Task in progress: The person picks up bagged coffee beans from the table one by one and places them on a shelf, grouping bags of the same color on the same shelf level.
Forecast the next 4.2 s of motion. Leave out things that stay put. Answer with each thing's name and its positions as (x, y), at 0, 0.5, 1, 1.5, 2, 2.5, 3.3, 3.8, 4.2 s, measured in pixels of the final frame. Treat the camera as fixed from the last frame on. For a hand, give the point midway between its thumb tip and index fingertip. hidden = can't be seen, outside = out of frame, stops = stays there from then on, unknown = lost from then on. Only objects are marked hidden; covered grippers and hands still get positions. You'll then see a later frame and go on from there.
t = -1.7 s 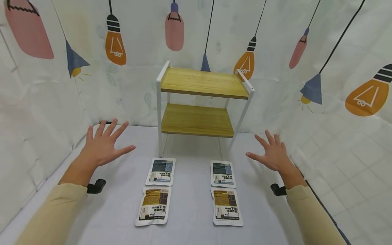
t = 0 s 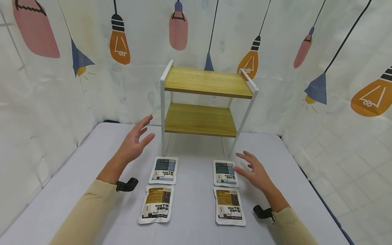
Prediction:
left hand: (146, 126) (150, 117) (153, 112) (156, 111) stops
right hand: (230, 162) (227, 164) (223, 166) (222, 168) (220, 170) stops

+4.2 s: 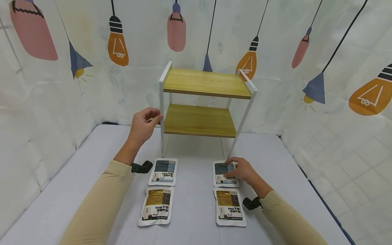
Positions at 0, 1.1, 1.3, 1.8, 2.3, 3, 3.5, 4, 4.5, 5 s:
blue and white coffee bag: (225, 174) (225, 173) (225, 172) (226, 171) (225, 169) (224, 163) (225, 157) (225, 151) (227, 143) (228, 134)
right hand: (219, 171) (219, 171) (219, 169) (221, 167) (221, 166) (221, 160) (222, 155) (224, 147) (226, 138) (228, 129)

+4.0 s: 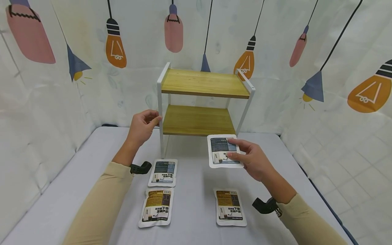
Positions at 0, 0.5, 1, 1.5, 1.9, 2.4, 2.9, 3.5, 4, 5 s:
blue and white coffee bag: (224, 151) (225, 143) (226, 133) (227, 127) (229, 120) (232, 109) (232, 104) (231, 100) (231, 99) (230, 94)
right hand: (222, 147) (224, 138) (226, 129) (227, 122) (229, 115) (233, 104) (232, 98) (231, 96) (231, 98) (230, 94)

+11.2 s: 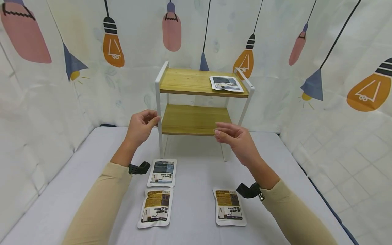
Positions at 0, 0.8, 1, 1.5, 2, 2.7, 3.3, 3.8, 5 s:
right hand: (210, 129) (188, 156) (182, 159) (168, 162) (162, 165) (157, 169) stops

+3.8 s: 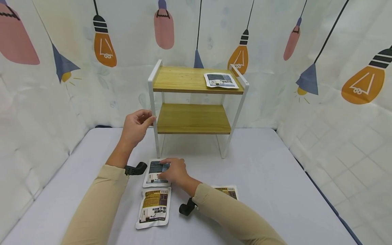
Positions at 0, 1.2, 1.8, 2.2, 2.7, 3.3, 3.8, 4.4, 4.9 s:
blue and white coffee bag: (158, 173) (160, 172) (160, 171) (159, 172) (159, 172) (161, 172) (164, 172) (168, 172) (173, 169)
right hand: (151, 172) (153, 171) (152, 172) (152, 172) (152, 173) (153, 172) (157, 172) (161, 172) (168, 168)

